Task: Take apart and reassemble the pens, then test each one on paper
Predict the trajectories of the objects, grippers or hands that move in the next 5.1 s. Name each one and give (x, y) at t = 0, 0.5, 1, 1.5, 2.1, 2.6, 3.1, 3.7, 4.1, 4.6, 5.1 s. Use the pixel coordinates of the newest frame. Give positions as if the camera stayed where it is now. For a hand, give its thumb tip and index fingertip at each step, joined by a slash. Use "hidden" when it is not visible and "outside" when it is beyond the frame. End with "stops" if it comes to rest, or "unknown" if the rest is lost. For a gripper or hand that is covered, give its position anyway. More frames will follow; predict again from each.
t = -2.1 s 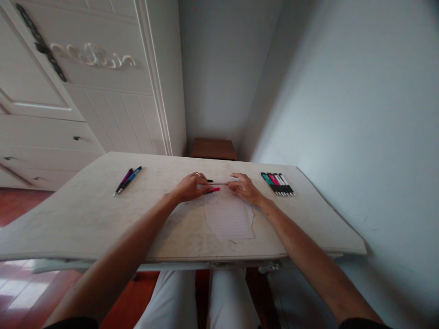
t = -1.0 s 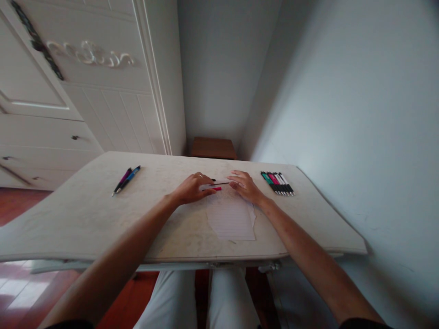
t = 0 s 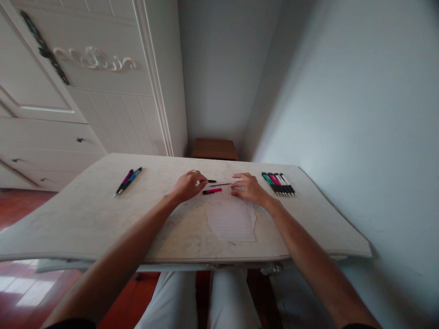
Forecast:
left hand: (206, 182)/(207, 185) (213, 187)/(215, 185) (223, 190)/(223, 185) (209, 180)/(213, 177) (204, 181)/(208, 179) (202, 180)/(206, 177) (205, 182)/(207, 179) (205, 182)/(208, 182) (205, 183)/(208, 185) (208, 184)/(210, 182) (210, 184)/(213, 181)
right hand: (232, 191)/(231, 189) (229, 188)/(228, 189) (225, 184)/(222, 184) (227, 181)/(223, 174) (225, 183)/(220, 178) (228, 180)/(224, 179) (227, 183)/(223, 181) (226, 184)/(223, 184) (225, 185)/(221, 185) (230, 183)/(223, 181) (232, 181)/(225, 179)

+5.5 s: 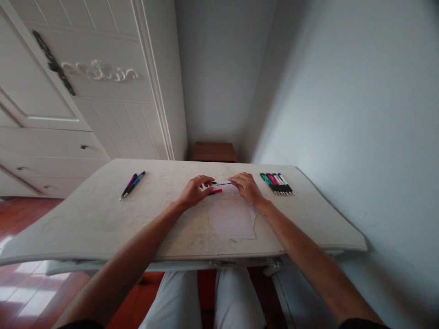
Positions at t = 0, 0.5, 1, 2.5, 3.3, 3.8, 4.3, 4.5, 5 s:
thin ink refill: (224, 184) (233, 179) (233, 179) (223, 182) (222, 185) (222, 184) (229, 182) (234, 181) (234, 182)
left hand: (213, 187)/(215, 181) (212, 188)/(213, 184) (200, 183)/(202, 180) (211, 184)/(211, 184) (211, 187)/(211, 186) (212, 185)/(211, 185) (211, 192)/(214, 183) (208, 191)/(211, 187) (207, 190)/(208, 186)

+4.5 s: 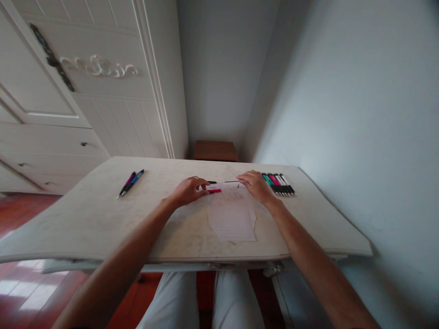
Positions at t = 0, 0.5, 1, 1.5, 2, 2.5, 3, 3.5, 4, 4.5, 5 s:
pink pen barrel: (213, 191) (210, 187) (210, 184) (215, 188) (214, 188) (213, 187) (213, 186) (213, 186) (211, 183) (210, 183) (205, 179)
thin ink refill: (234, 181) (234, 181) (234, 181) (229, 185) (227, 186) (227, 185) (226, 186) (227, 185) (227, 182) (224, 181) (218, 176)
left hand: (207, 191)/(210, 187) (206, 189)/(208, 186) (207, 186)/(206, 184) (211, 189)/(211, 188) (213, 189)/(213, 188) (211, 189)/(215, 188) (211, 189)/(215, 186) (212, 187)/(215, 185) (210, 185)/(212, 184) (209, 184)/(211, 183) (203, 181)/(206, 179)
right hand: (239, 179)/(235, 179) (240, 181)/(236, 180) (240, 180)/(236, 180) (234, 183)/(230, 184) (232, 184)/(227, 183) (232, 184)/(227, 183) (229, 186)/(224, 185) (232, 184)/(227, 181) (237, 184)/(236, 183) (238, 182)/(236, 180) (241, 182)/(236, 183)

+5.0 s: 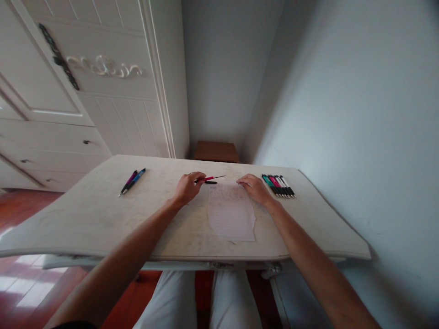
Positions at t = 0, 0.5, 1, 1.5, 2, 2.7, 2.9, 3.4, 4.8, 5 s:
black pen grip section: (211, 183) (211, 183) (211, 183) (211, 183) (211, 183) (211, 183) (211, 183) (212, 183) (228, 175) (227, 175)
right hand: (241, 183)/(236, 183) (240, 185)/(235, 184) (240, 185)/(235, 183) (240, 186)/(235, 183) (239, 182)/(235, 181) (223, 187)/(219, 185) (217, 186)/(214, 182) (216, 183)/(215, 184) (234, 174)/(232, 174) (233, 174)/(232, 174)

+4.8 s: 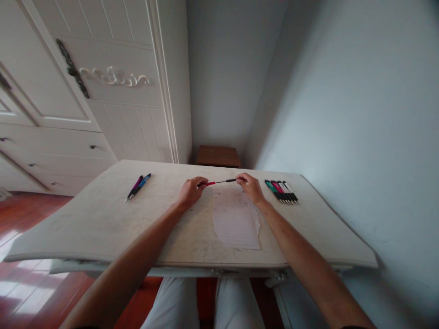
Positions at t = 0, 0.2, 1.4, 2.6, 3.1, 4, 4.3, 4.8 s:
left hand: (205, 185)/(208, 183) (206, 185)/(209, 184) (208, 185)/(211, 184) (212, 188)/(214, 186) (212, 188)/(215, 186) (215, 188)/(214, 181) (211, 183)/(212, 186) (214, 189)/(213, 182)
right hand: (238, 180)/(236, 180) (237, 180)/(236, 180) (231, 182)/(232, 181) (230, 183)/(231, 188) stops

